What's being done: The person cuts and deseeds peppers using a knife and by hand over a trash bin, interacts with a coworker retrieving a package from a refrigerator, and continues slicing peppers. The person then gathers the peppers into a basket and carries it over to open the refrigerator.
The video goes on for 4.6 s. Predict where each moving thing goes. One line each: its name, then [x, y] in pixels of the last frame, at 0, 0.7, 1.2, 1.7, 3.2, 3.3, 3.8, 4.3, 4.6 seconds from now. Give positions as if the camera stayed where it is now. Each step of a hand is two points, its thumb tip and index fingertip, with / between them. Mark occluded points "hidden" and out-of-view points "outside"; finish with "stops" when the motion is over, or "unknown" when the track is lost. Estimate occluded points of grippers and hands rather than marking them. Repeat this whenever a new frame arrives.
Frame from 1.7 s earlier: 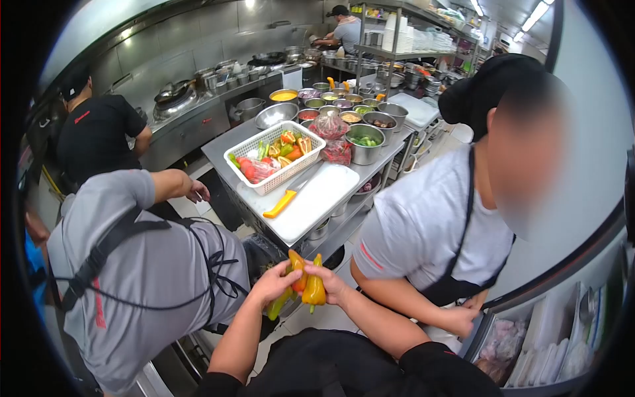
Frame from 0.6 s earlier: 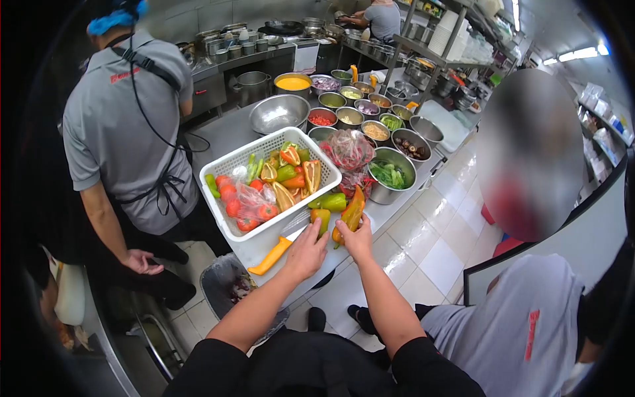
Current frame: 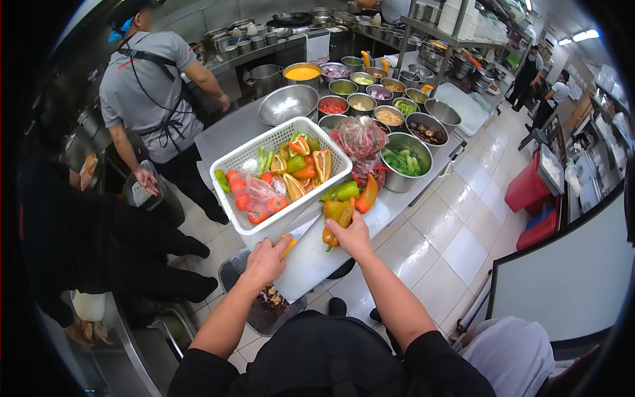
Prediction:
knife with orange handle: [296, 236] [248, 295] [259, 284] [254, 293] [295, 259] stops
yellow-orange pepper (whole, then a half): [338, 225] [288, 257] [284, 261] [285, 262] [311, 268] [308, 270] [231, 309] [222, 307] [212, 302]
left hand: [281, 261]/[287, 238] [238, 311]/[235, 307] [246, 297]/[243, 298] [240, 307]/[236, 306] [288, 276]/[285, 263] [282, 272]/[282, 258] [226, 280]/[237, 274] [211, 286]/[224, 286] [196, 284]/[216, 284]
right hand: [329, 221]/[342, 214] [298, 276]/[290, 255] [292, 255]/[295, 240] [293, 255]/[296, 241] [329, 269]/[330, 260] [325, 271]/[326, 263] [234, 287]/[226, 273] [223, 297]/[228, 289] [220, 290]/[226, 273]

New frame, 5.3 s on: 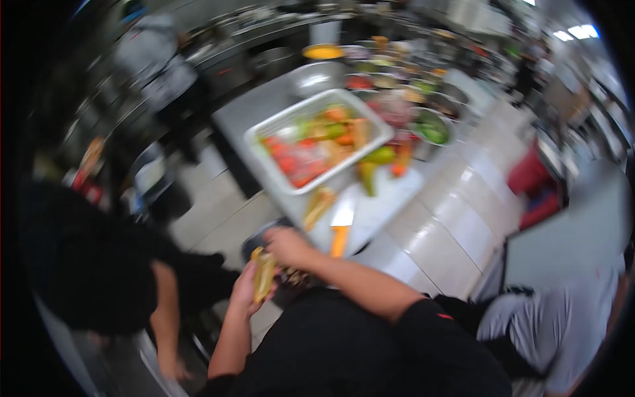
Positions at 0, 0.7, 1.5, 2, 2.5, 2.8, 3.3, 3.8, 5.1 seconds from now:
yellow-orange pepper (whole, then a half): [262, 275] [258, 275] [265, 279] [237, 225] [324, 131] [331, 110] stops
left hand: [253, 262]/[266, 261] [249, 264]/[262, 267] [253, 268]/[267, 274] [236, 232]/[232, 222] [321, 144]/[309, 124] [330, 123]/[325, 117] [337, 141]/[333, 125] [347, 159]/[350, 144] [461, 335]/[466, 313]
right hand: [270, 252]/[268, 247] [269, 268]/[270, 261] [272, 284]/[271, 279] [301, 255]/[299, 251] [404, 252]/[404, 249] [411, 266]/[409, 261] [418, 280]/[415, 269] [401, 373]/[399, 374] outside

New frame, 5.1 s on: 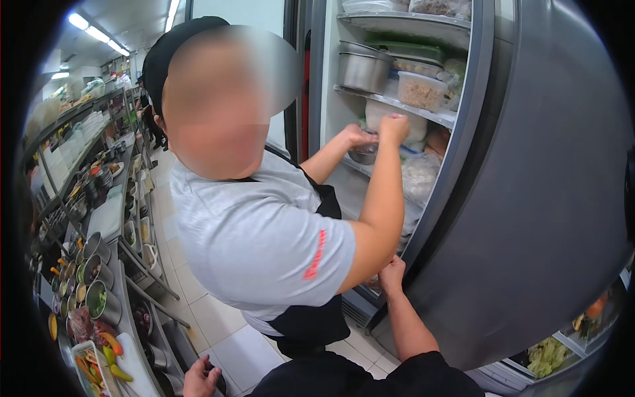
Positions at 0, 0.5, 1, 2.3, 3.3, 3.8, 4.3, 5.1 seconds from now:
white package in red-printed plastic bag: [397, 121] [397, 121] [397, 121] [222, 312] [220, 351] [230, 353] [234, 358] [247, 336]
left hand: [220, 372]/[206, 358] [225, 377]/[212, 366] [227, 383]/[213, 374] [203, 367]/[189, 359] outside/[168, 394] [190, 387]/[198, 376] [192, 379]/[189, 372] [252, 390]/[212, 365]
right hand: [381, 251]/[378, 263] [414, 214]/[406, 210] [413, 186]/[426, 186] [312, 296]/[279, 296] [275, 336]/[250, 328] [294, 350]/[269, 336] [301, 371]/[279, 353] [308, 329]/[287, 332]

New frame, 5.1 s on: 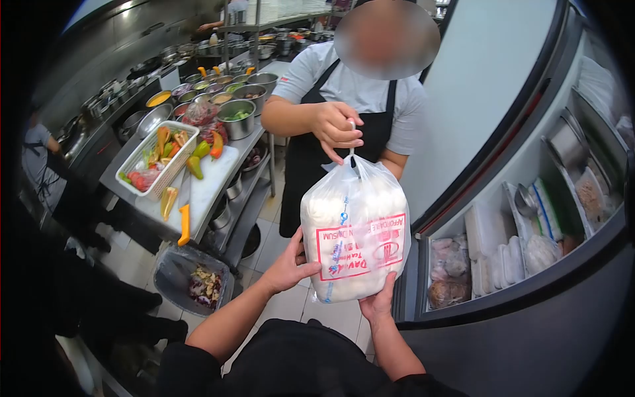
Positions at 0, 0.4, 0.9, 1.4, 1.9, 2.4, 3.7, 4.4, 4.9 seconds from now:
white package in red-printed plastic bag: [355, 232] [394, 209] [412, 106] [422, 92] [461, 178] [496, 203] [499, 175] [502, 150] [557, 105]
left hand: [323, 267]/[304, 225] [335, 234]/[322, 195] [355, 220]/[356, 204] [309, 182]/[337, 179] [374, 201]/[378, 193] [444, 233]/[430, 204] [441, 262]/[448, 249] [391, 257]/[394, 230] [353, 251]/[351, 229]
right hand: [395, 272]/[373, 260] [466, 245]/[450, 232] [430, 264]/[516, 222] [425, 179]/[521, 124] [502, 201]/[532, 183] [513, 238]/[519, 232] [513, 247]/[536, 206] [477, 247]/[460, 213] [468, 221]/[458, 218]

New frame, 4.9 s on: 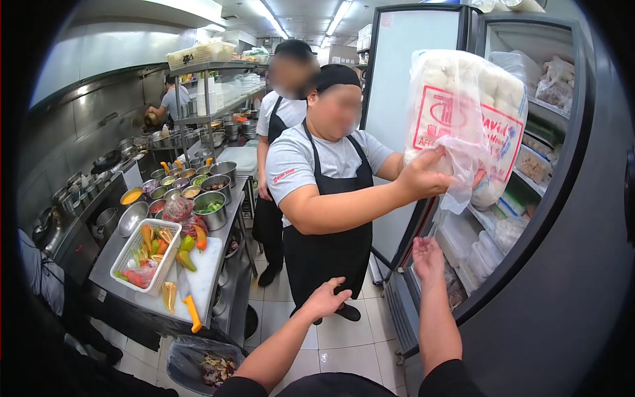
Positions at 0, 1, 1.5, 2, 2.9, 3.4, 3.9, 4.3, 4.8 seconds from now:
white package in red-printed plastic bag: [466, 124] [466, 124] [466, 124] [466, 124] [466, 124] [466, 124] [497, 174] [493, 166] hidden
left hand: [351, 292]/[343, 278] [410, 281]/[402, 272] [391, 284]/[386, 283] [415, 290]/[408, 286] [404, 277]/[404, 276] [367, 287]/[365, 288] [332, 306]/[332, 309] [320, 316]/[316, 320] [291, 314]/[282, 312]
right hand: [433, 237]/[425, 238] [434, 231]/[432, 231] [415, 260]/[412, 260] [424, 278]/[421, 273] [429, 265]/[422, 267] [487, 215]/[500, 215] [489, 193]/[504, 189] [454, 221]/[470, 199] [360, 302]/[351, 289]

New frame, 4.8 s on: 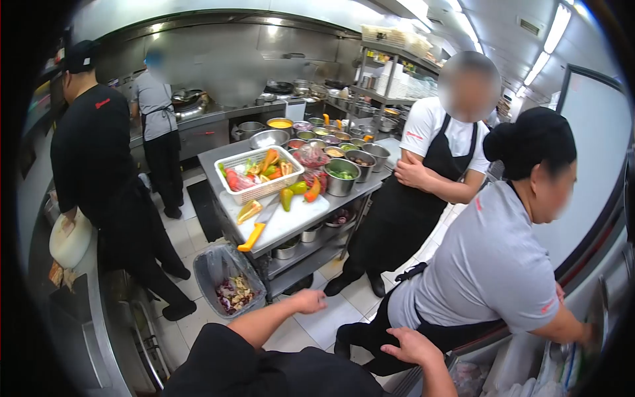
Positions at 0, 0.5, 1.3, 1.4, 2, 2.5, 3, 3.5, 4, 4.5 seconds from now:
yellow pepper half: [249, 210] [248, 211] [217, 211] [221, 215] [212, 225] [200, 236] [192, 229] [190, 235] [189, 240] [192, 213]
left hand: [326, 305]/[322, 298] [238, 212]/[234, 214] [212, 217]/[215, 213] [216, 219]/[219, 214] [208, 236]/[207, 224] [199, 235]/[203, 231] [192, 230]/[198, 227] [187, 236]/[193, 233] [185, 238]/[193, 237] [194, 218]/[190, 209]
right hand: [382, 348]/[390, 332] [334, 311]/[345, 300] [310, 258]/[314, 249] [302, 249]/[307, 242] [212, 224]/[215, 209] [205, 227]/[208, 225] [197, 228]/[193, 225] [199, 225]/[205, 222] [205, 223]/[207, 223] [222, 225]/[223, 215]

